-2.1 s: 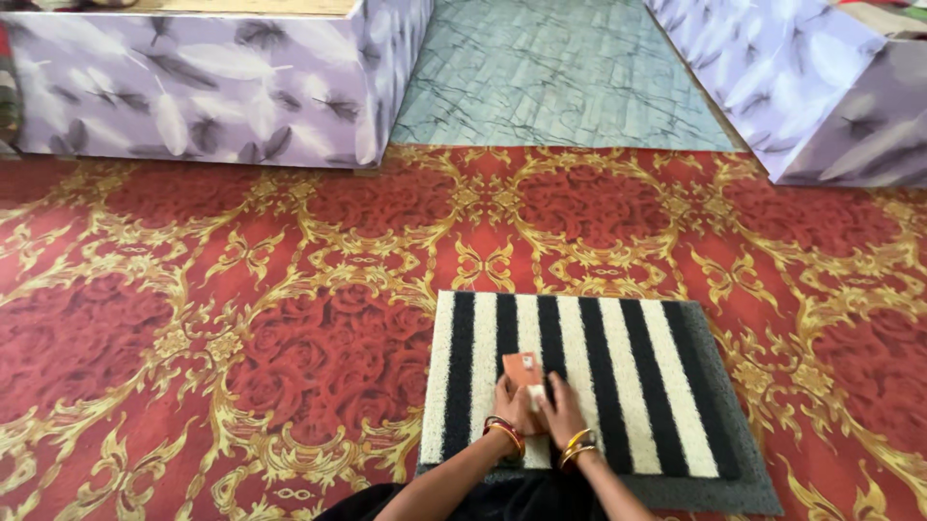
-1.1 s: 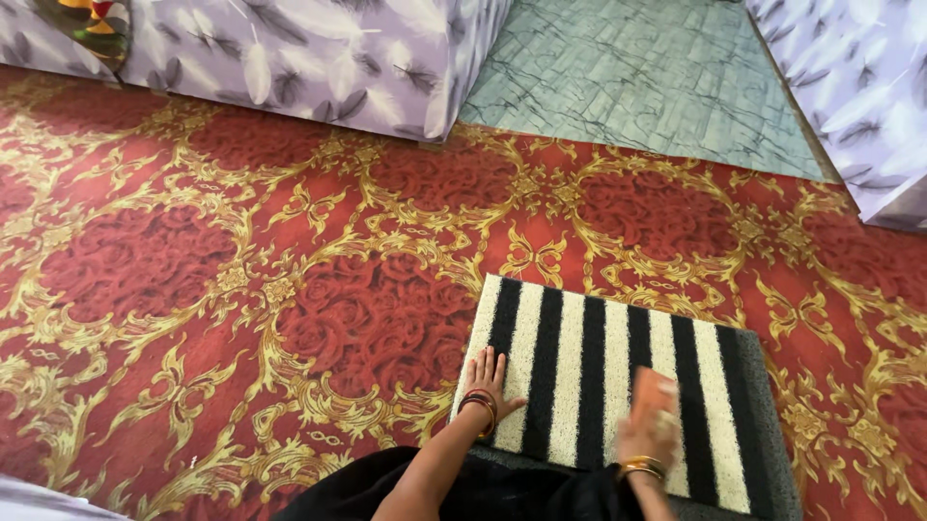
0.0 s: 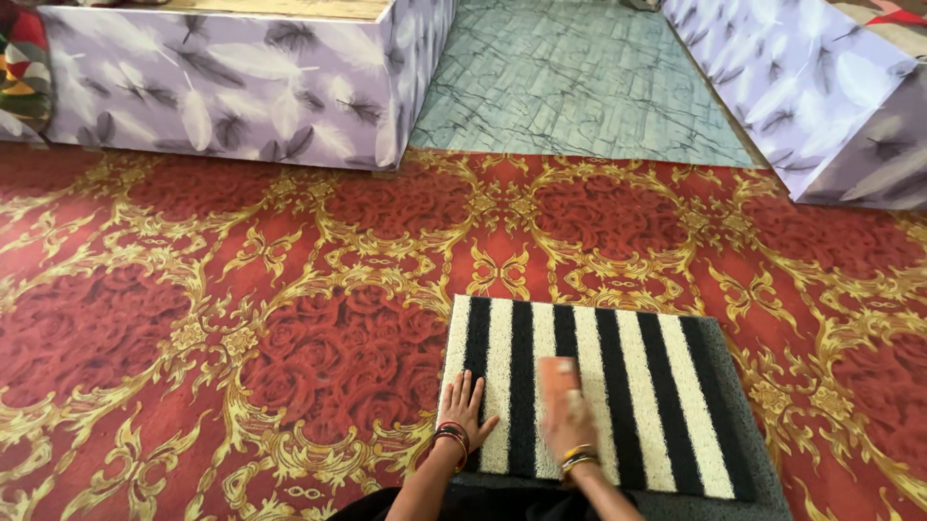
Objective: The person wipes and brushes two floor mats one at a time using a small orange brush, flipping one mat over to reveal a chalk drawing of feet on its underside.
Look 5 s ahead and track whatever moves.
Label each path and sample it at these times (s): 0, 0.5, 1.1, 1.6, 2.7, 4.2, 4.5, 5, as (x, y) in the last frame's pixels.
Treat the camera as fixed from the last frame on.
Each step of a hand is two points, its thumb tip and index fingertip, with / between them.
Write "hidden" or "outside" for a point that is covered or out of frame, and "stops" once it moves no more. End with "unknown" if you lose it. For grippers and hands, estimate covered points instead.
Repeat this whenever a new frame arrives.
small orange brush: (561, 389) (696, 395) (535, 387) (692, 403) (636, 396) (662, 397) (701, 423) (586, 367)
right hand: (547, 418)/(561, 391) (665, 413)/(698, 387) (536, 425)/(553, 385) (660, 415)/(708, 398) (609, 418)/(645, 393) (639, 411)/(659, 386) (664, 429)/(706, 423) (583, 395)/(597, 373)

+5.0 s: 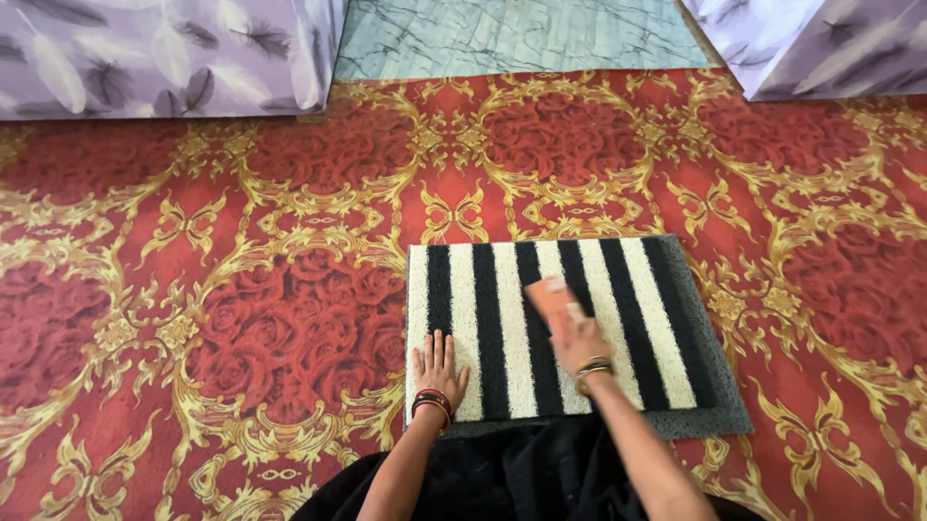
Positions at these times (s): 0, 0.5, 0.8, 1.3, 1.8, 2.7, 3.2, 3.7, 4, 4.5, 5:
small orange brush: (556, 307) (612, 299) (519, 307) (648, 304) (491, 311) (553, 302) (529, 265) (430, 295) (464, 252) (446, 256) (648, 291)
right hand: (555, 334)/(567, 311) (583, 321)/(612, 298) (518, 343)/(529, 308) (623, 327)/(660, 306) (496, 346)/(503, 309) (536, 329)/(563, 308) (524, 297)/(535, 266) (440, 327)/(434, 288) (446, 283)/(463, 260) (456, 284)/(451, 255) (624, 311)/(659, 289)

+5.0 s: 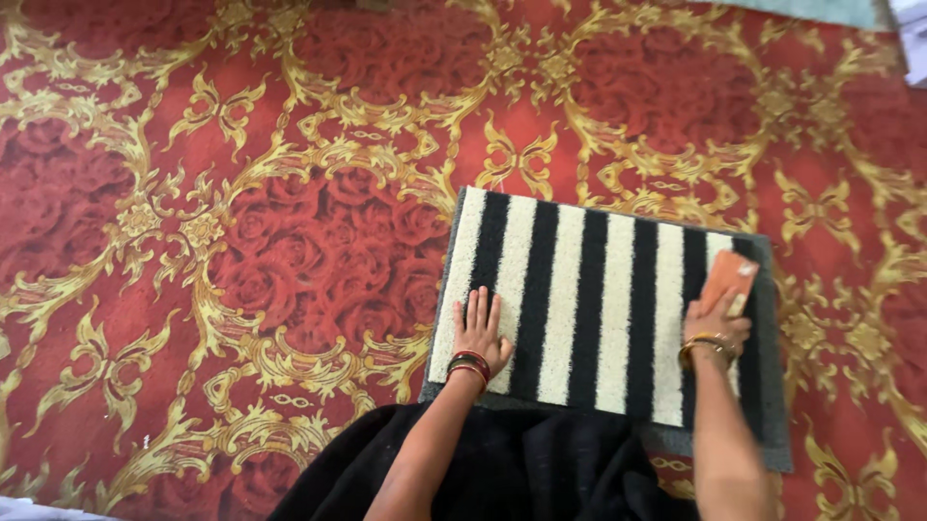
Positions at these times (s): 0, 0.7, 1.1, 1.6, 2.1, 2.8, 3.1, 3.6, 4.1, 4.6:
small orange brush: (726, 285) (684, 351) (665, 379) (650, 378) (644, 363) (650, 378) (551, 309) (549, 302) (716, 329) (538, 326)
left hand: (505, 339)/(494, 293) (517, 360)/(500, 319) (518, 378)/(502, 333) (529, 382)/(521, 325) (536, 390)/(521, 314) (526, 437)/(517, 386) (517, 360)/(492, 325) (515, 352)/(485, 317) (505, 358)/(476, 323) (503, 354)/(473, 319)
right hand: (691, 300)/(738, 284) (647, 366)/(697, 346) (632, 412)/(695, 377) (619, 384)/(668, 327) (624, 386)/(655, 330) (654, 410)/(647, 356) (547, 335)/(546, 284) (546, 331)/(552, 310) (681, 341)/(721, 324) (540, 363)/(543, 331)

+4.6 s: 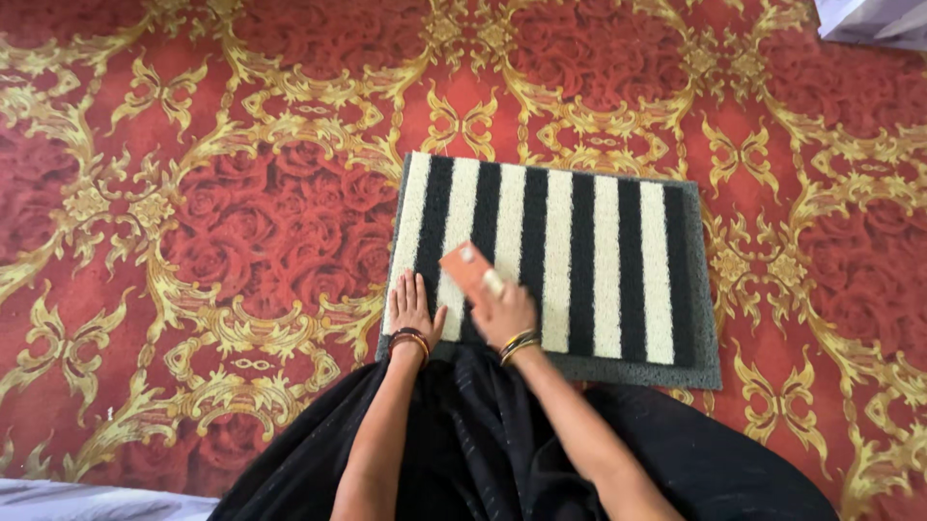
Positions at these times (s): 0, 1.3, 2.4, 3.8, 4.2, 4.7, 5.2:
small orange brush: (474, 275) (654, 277) (581, 252) (478, 288) (611, 267) (549, 292) (624, 282)
left hand: (444, 306)/(413, 274) (448, 308)/(417, 277) (464, 314)/(426, 275) (472, 324)/(437, 280) (471, 330)/(435, 287) (475, 336)/(437, 288) (478, 357)/(442, 294)
right hand: (477, 309)/(479, 279) (623, 291)/(663, 281) (557, 271)/(582, 249) (476, 325)/(484, 282) (596, 297)/(612, 276) (532, 320)/(546, 300) (607, 316)/(629, 287)

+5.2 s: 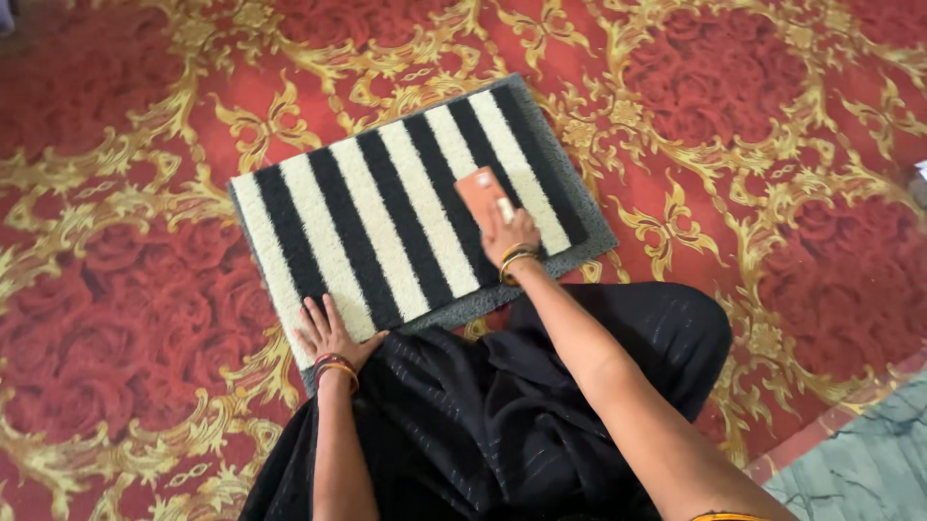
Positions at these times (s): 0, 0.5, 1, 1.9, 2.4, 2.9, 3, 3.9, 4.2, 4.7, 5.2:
small orange brush: (487, 200) (382, 269) (517, 181) (495, 188) (340, 292) (488, 199) (466, 212) (467, 214) (354, 294) (498, 244) (444, 300)
left hand: (387, 336)/(321, 296) (377, 332)/(312, 289) (373, 333)/(303, 293) (355, 315)/(301, 294) (354, 318)/(302, 297) (355, 322)/(308, 297) (356, 321)/(308, 297) (355, 326)/(305, 302) (356, 328)/(306, 305) (360, 331)/(312, 307) (363, 332)/(315, 308)
right hand: (487, 238)/(494, 202) (402, 305)/(401, 255) (499, 216)/(525, 181) (485, 224)/(501, 190) (370, 321)/(359, 281) (476, 231)/(506, 196) (455, 242)/(478, 210) (458, 249)/(474, 216) (379, 332)/(368, 286) (524, 260)/(515, 225) (460, 274)/(445, 264)

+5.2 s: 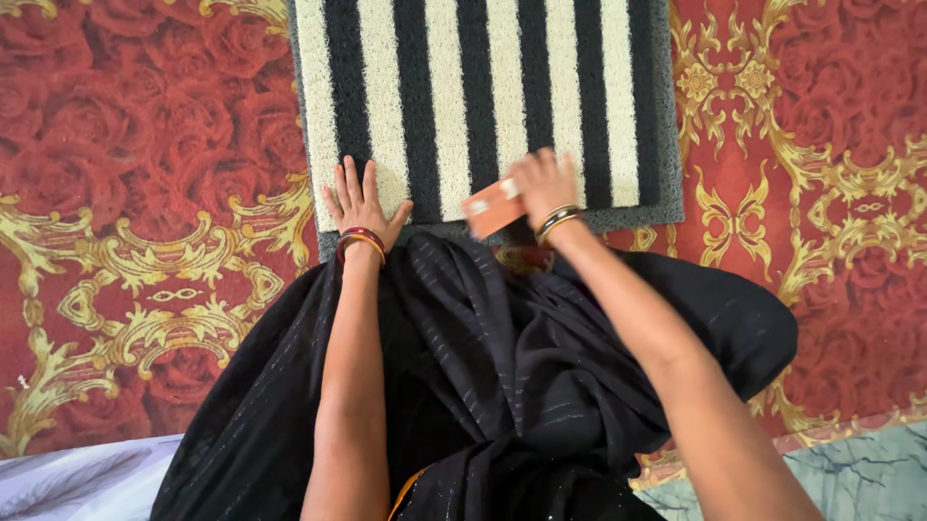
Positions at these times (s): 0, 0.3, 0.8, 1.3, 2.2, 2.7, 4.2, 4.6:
small orange brush: (500, 205) (598, 175) (506, 198) (487, 198) (459, 201) (540, 155) (602, 129) (437, 192)
right hand: (529, 185)/(516, 168) (615, 197)/(624, 161) (541, 187)/(524, 160) (528, 192)/(511, 163) (500, 197)/(479, 166) (563, 180)/(570, 138) (612, 157)/(626, 123) (476, 183)/(453, 154)

